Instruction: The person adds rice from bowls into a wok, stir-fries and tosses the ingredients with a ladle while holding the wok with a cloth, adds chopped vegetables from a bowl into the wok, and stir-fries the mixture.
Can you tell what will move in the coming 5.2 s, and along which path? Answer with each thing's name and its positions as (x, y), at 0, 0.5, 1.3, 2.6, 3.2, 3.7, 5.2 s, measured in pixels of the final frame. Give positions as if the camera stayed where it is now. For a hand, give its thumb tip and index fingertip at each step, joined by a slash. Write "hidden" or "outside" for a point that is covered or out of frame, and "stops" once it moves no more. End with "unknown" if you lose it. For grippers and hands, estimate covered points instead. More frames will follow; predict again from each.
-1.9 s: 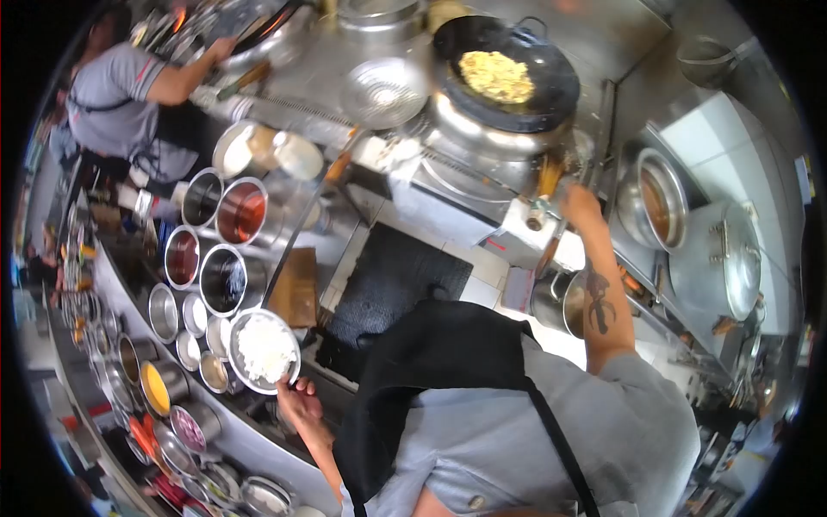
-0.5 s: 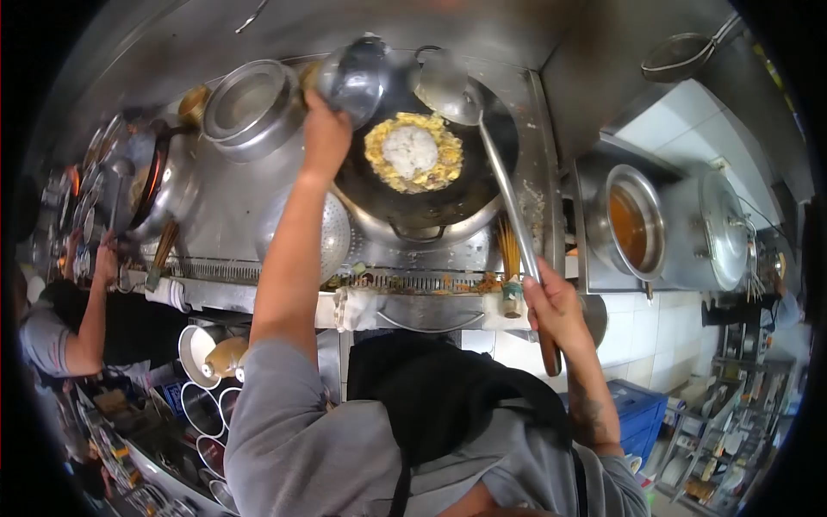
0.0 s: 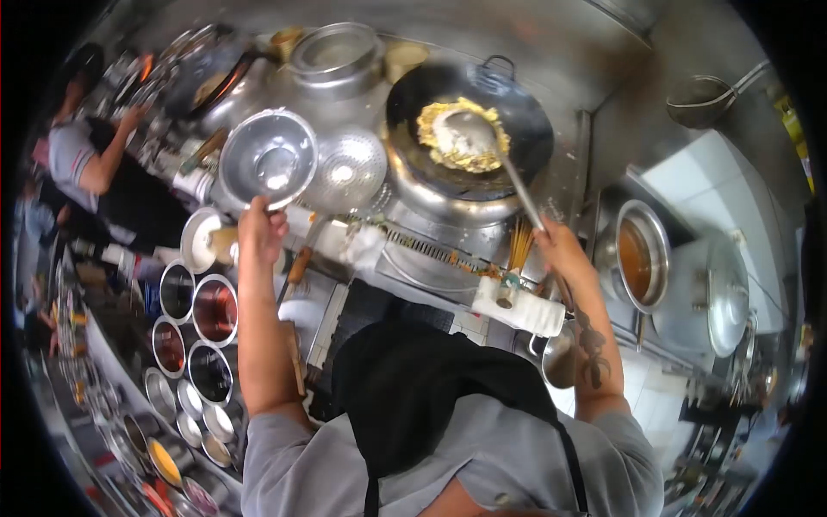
steel rice bowl: (269, 159) (218, 431) outside hidden hidden hidden hidden
steel rice bowl: outside outside outside outside outside (235, 236) (227, 214)
left hand: (267, 196)/(272, 198) (245, 453)/(247, 451) outside outside outside (235, 293)/(235, 294) (234, 253)/(240, 252)
right hand: (537, 227)/(539, 218) (530, 218)/(530, 214) (460, 254)/(463, 247) (511, 233)/(510, 228) (528, 211)/(530, 207) (532, 208)/(535, 205) (548, 219)/(547, 209)

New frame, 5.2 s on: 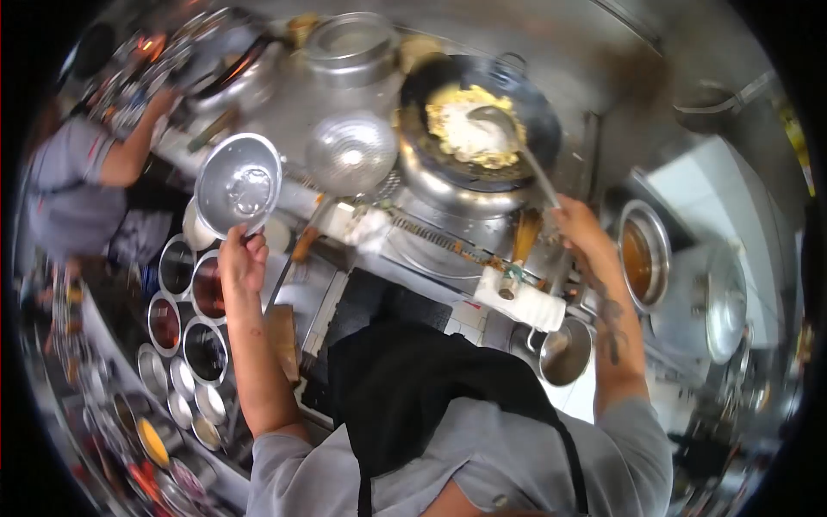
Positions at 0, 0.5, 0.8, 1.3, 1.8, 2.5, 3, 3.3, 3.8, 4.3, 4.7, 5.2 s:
steel rice bowl: (239, 185) (211, 493) outside stops
steel rice bowl: hidden hidden hidden outside outside outside outside (181, 516) (219, 269) (434, 38) (483, 67) (426, 35)
steel bowl of chopped green vegetables: outside outside outside outside (189, 500) (187, 482) stops
long metal ladle with wooden handle: (530, 159) (536, 175) (513, 189) (482, 200) (472, 192) (486, 209) (507, 189) (515, 191) (533, 161) (533, 158) (540, 159) (594, 98)
left hand: (243, 224)/(249, 224) (231, 500)/(231, 496) outside outside outside/(202, 513) outside outside outside (210, 314)/(206, 305) (402, 66)/(405, 64) (463, 85)/(468, 82) (404, 62)/(403, 64)
right hand: (556, 211)/(555, 202) (555, 207)/(554, 210) (515, 218)/(516, 220) (484, 235)/(487, 237) (475, 236)/(478, 237) (484, 249)/(486, 250) (526, 224)/(524, 225) (543, 236)/(544, 220) (551, 207)/(554, 201) (534, 205)/(533, 204) (536, 205)/(529, 203) (570, 164)/(574, 157)

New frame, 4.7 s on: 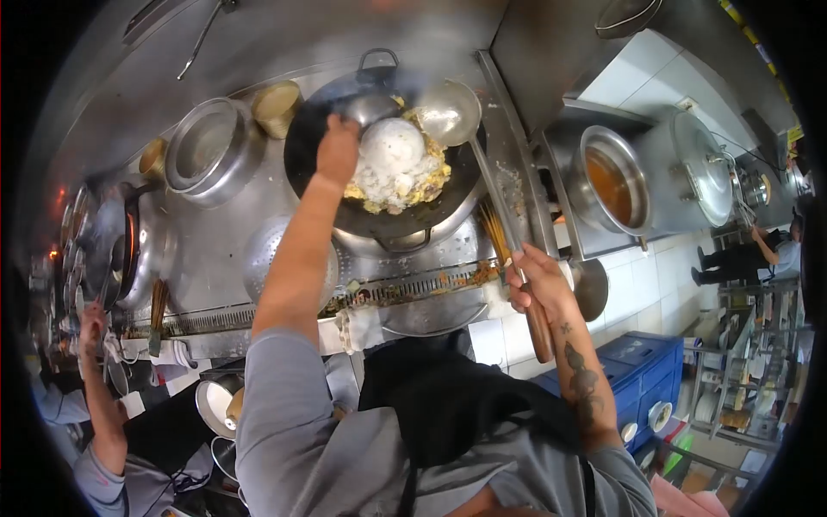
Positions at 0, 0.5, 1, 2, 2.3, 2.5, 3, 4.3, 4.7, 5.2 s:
steel rice bowl: (360, 109) (276, 138) (230, 355) outside outside outside hidden hidden hidden hidden
long metal ladle with wooden handle: (491, 191) (535, 105) (460, 178) (473, 191) (483, 218) (493, 247) (472, 145) (405, 127) (412, 141) (435, 148)
black wok: (385, 155) (385, 155) (385, 155) (385, 155) (385, 155) (385, 155) (385, 155) (385, 155) (382, 150) (391, 180)
white cloth: (359, 327) (359, 327) (359, 327) (359, 327) (359, 327) (359, 327) (359, 327) (402, 250) (394, 243) (392, 296)
left hand: (348, 136)/(352, 127) (274, 169)/(275, 173) (251, 360)/(244, 354) outside outside outside (368, 431)/(367, 425) (375, 234)/(401, 232) (397, 229)/(399, 228) (413, 293)/(414, 290)
right hand: (516, 252)/(506, 248) (548, 220)/(542, 195) (507, 214)/(504, 191) (495, 229)/(492, 212) (516, 268)/(510, 264) (600, 243)/(582, 219) outside/(482, 7) (387, 18)/(407, 36) (387, 30)/(406, 47) (445, 20)/(461, 37)

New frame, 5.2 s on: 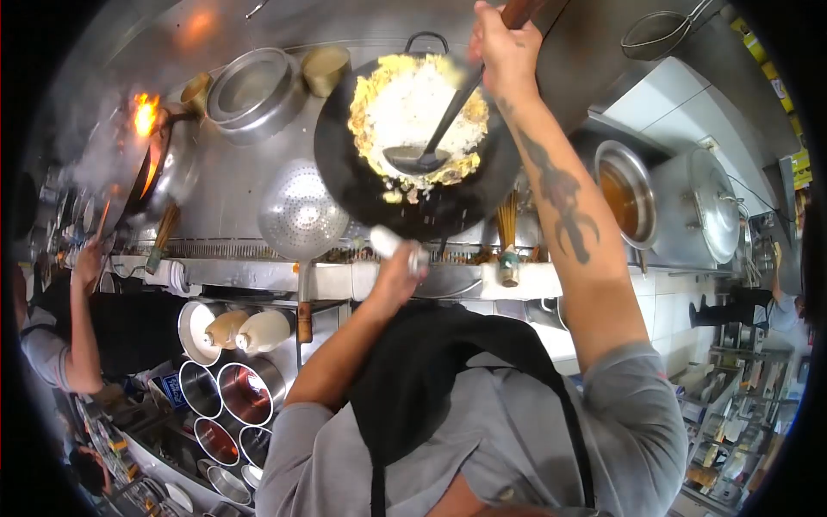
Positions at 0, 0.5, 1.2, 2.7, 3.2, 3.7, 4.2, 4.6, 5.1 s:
long metal ladle with wooden handle: (459, 101) (496, 76) (427, 82) (488, 69) (477, 77) (405, 87) (452, 99) (455, 92) (497, 57)
black wok: (416, 145) (417, 123) (414, 122) (414, 122) (414, 122) (415, 124) (415, 127) (417, 147) (417, 122)
white cloth: (394, 248) (395, 195) (326, 373) (339, 401) (318, 331) (405, 203) (395, 199) (396, 248) (392, 194)
left hand: (414, 245)/(416, 243) (407, 185)/(410, 187) (340, 378)/(329, 372) (355, 400)/(345, 395) (335, 330)/(337, 321) (399, 180)/(417, 189) (412, 195)/(416, 197) (414, 251)/(414, 246) (408, 189)/(410, 190)
right hand: (484, 5)/(494, 19) outside (428, 12)/(434, 20) outside/(481, 11) outside/(487, 15) (369, 41)/(383, 56) (459, 23)/(473, 40) (486, 1)/(488, 12) outside/(521, 3)

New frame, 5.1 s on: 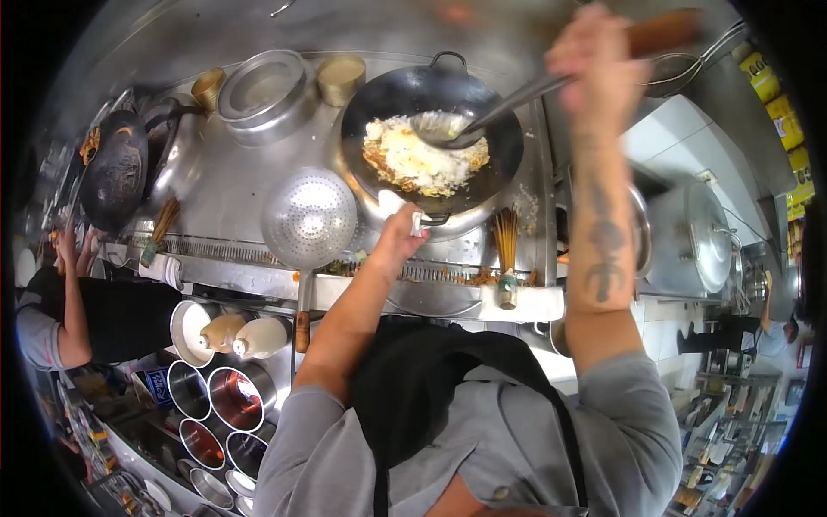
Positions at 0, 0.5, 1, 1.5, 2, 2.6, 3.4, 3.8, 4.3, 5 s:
long metal ladle with wooden handle: (530, 93) (457, 86) (421, 92) (504, 93) (523, 106) (497, 96) (578, 69) (500, 61) (439, 70) (467, 111)
black wok: (432, 142) (426, 139) (422, 142) (431, 141) (432, 141) (431, 181) (431, 144) stops
white cloth: (401, 211) (400, 210) (401, 209) (401, 211) (402, 210) (393, 281) (400, 209) (362, 288) (338, 435) (327, 401)
left hand: (417, 207)/(420, 208) (417, 208)/(420, 209) (418, 207)/(419, 208) (420, 205)/(419, 207) (420, 206)/(418, 207) (412, 267)/(413, 260) (415, 204)/(417, 208) (377, 288)/(377, 285) (351, 429)/(343, 426) (338, 398)/(332, 394)
right hand: (561, 22)/(558, 43) (459, 17)/(467, 31) (401, 23)/(420, 37) (517, 28)/(520, 39) (536, 39)/(541, 48) outside/(543, 4) (686, 7)/(675, 17) outside/(522, 6) (420, 0)/(436, 8) (466, 37)/(473, 46)

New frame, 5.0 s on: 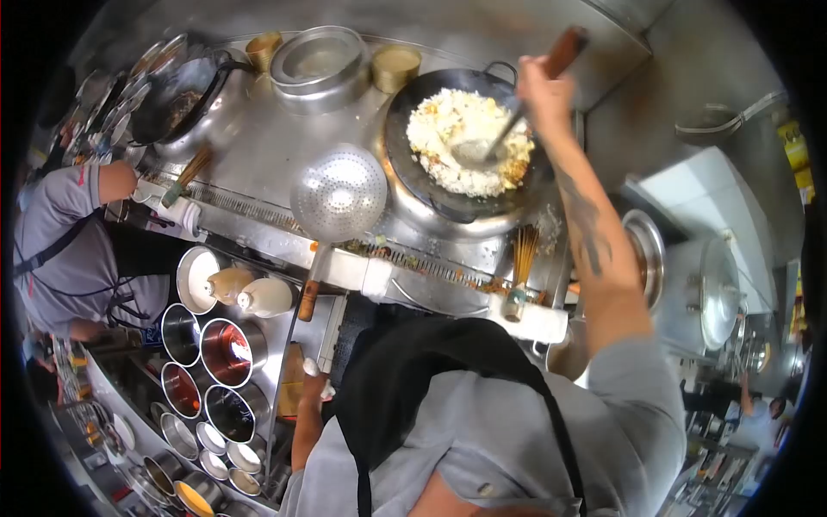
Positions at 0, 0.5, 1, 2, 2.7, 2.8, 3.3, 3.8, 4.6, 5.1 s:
long metal ladle with wooden handle: (514, 119) (580, 111) (512, 104) (531, 121) (535, 132) (523, 141) (609, 100) (485, 94) (513, 125) (494, 85)
black wok: (469, 143) (469, 143) (469, 143) (473, 151) (474, 187) (478, 174) (470, 144) (460, 139) stops
white cloth: (315, 375) (316, 376) (387, 258) (435, 218) (426, 234) (427, 221) (430, 201) (347, 302) (317, 338) (431, 204)
left hand: (327, 374)/(322, 369) (331, 383)/(327, 380) (385, 236)/(406, 256) (452, 217)/(451, 218) (447, 220)/(452, 221) (445, 230)/(448, 231) (446, 198)/(447, 201) (367, 306)/(363, 304) (324, 326)/(335, 328) (441, 188)/(452, 197)
right hand: (526, 50)/(531, 60) (624, 52)/(622, 65) (514, 39)/(522, 50) (560, 56)/(562, 72) (630, 6)/(628, 24) (584, 40)/(580, 55) (706, 47)/(695, 53) (493, 15)/(503, 30) (514, 63)/(522, 79) (483, 6)/(491, 22)

